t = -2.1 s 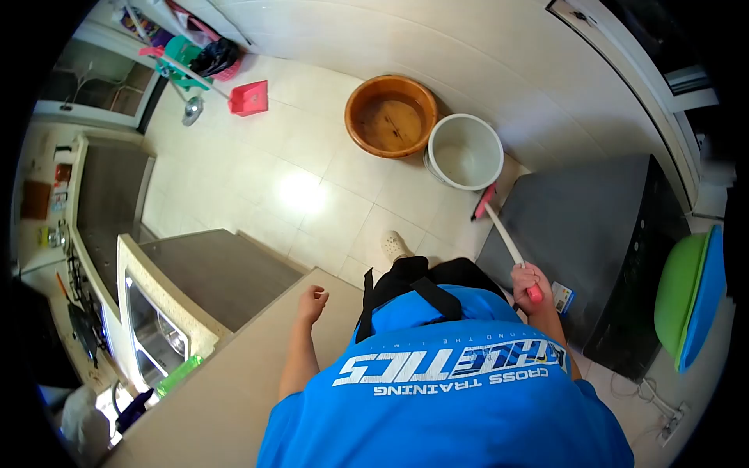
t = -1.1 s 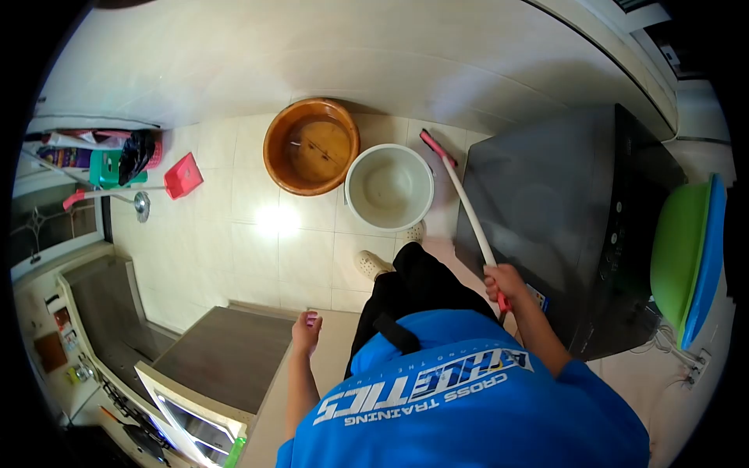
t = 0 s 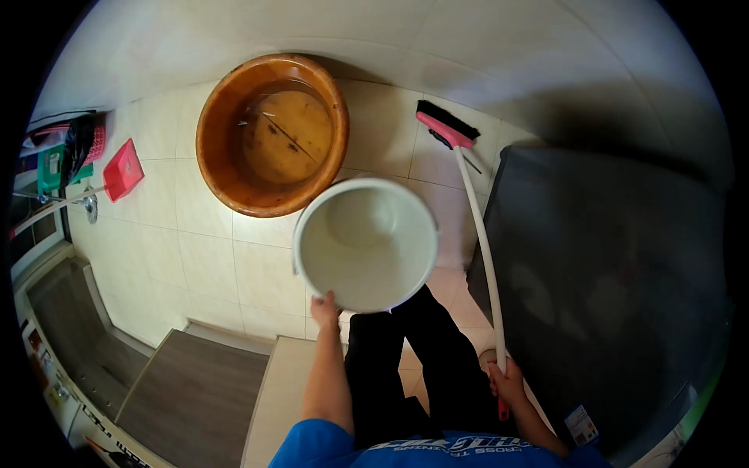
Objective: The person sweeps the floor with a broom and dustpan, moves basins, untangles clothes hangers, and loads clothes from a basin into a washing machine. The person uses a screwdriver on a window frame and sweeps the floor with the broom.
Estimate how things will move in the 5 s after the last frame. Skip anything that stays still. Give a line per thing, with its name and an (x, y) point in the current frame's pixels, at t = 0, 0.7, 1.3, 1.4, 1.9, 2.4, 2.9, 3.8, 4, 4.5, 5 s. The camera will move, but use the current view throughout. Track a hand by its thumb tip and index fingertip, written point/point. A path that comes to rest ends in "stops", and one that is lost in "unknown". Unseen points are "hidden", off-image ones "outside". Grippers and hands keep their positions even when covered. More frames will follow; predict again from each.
pink broom with white handle: (482, 240) (487, 234) (497, 236) (497, 235) (481, 225) (445, 251) (448, 234) (453, 395) (513, 345) (490, 351) (563, 377)
white plastic bucket: (365, 246) (268, 272) stops
screwdriver with black and green handle: (454, 150) (454, 150) (461, 170) (448, 168) (396, 200) (348, 450) hidden hidden hidden hidden hidden
left hand: (329, 292)/(325, 290) (339, 319)/(339, 320) (412, 201)/(417, 195) (402, 215)/(408, 204) (397, 244)/(392, 240) (353, 376)/(362, 365) (334, 436)/(332, 433) (262, 465)/(261, 460) (262, 467)/(260, 462) unknown
right hand: (491, 365)/(490, 363) (505, 394)/(509, 401) (498, 370)/(500, 376) (497, 371)/(499, 377) (494, 368)/(494, 378) (498, 367)/(506, 362) (485, 337)/(486, 334) (501, 440)/(503, 438) (527, 405)/(528, 401) (508, 407)/(506, 408) (541, 438)/(539, 429)

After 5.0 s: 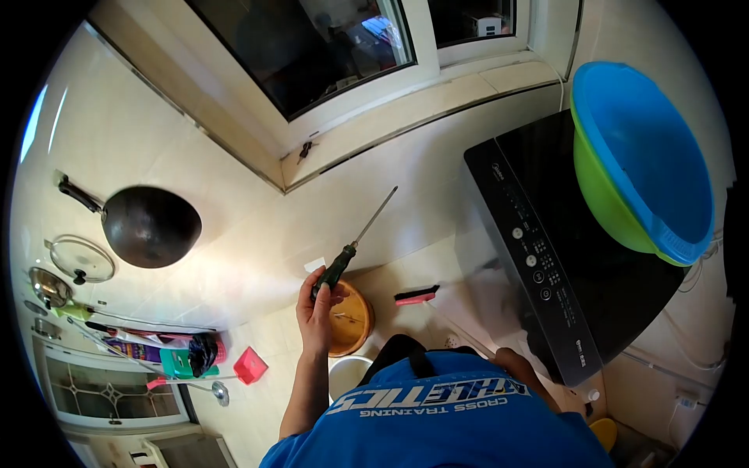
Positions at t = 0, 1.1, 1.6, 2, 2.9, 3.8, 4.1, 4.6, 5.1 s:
pink broom with white handle: (451, 324) (433, 279) (428, 248) (427, 195) (436, 216) (430, 218) (420, 232) (411, 257) (425, 291)
screwdriver with black and green handle: (352, 247) (348, 136) (348, 134) (348, 136) (348, 140) (348, 139) (350, 137) (345, 134) (340, 134)
left hand: (324, 286)/(322, 268) (328, 149)/(329, 134) (331, 146)/(330, 135) (332, 145)/(331, 135) (335, 144)/(334, 134) (334, 146)/(334, 134) (335, 145)/(334, 135) (330, 145)/(330, 135) (332, 144)/(324, 133)
right hand: (485, 363)/(496, 363) (455, 332)/(459, 341) (448, 281)/(445, 287) (425, 206)/(423, 208) (436, 216)/(427, 220) (423, 230)/(418, 234) (427, 247)/(421, 249) (423, 276)/(417, 281) (440, 321)/(434, 330)

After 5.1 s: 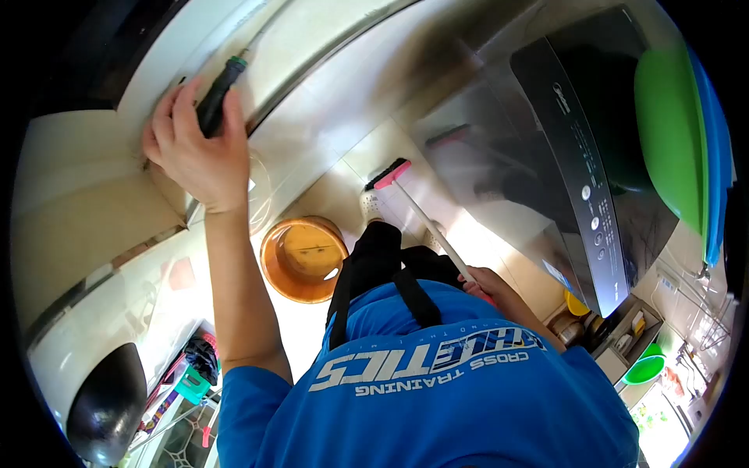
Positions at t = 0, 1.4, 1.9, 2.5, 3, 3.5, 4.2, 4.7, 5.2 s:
pink broom with white handle: (431, 228) (453, 259) (456, 254) (455, 256) (495, 287) (551, 345) (598, 339) (618, 257) (624, 248)
screwdriver with black and green handle: (239, 61) (219, 115) (221, 81) (234, 64) (244, 79) (244, 79) hidden hidden hidden
left hand: (231, 94)/(203, 81) (237, 89)/(209, 93) (232, 90)/(206, 87) (232, 102)/(200, 88) (455, 319)/(472, 301) (514, 346)/(523, 335) (593, 318)/(594, 314) (623, 256)/(623, 252) (633, 246)/(633, 238)
right hand: (464, 264)/(461, 276) (499, 291)/(488, 275) (491, 296)/(484, 281) (471, 310)/(472, 287) (503, 296)/(496, 287) (553, 347)/(552, 347) (594, 372)/(593, 365) (567, 354)/(563, 354) (574, 354)/(570, 354)

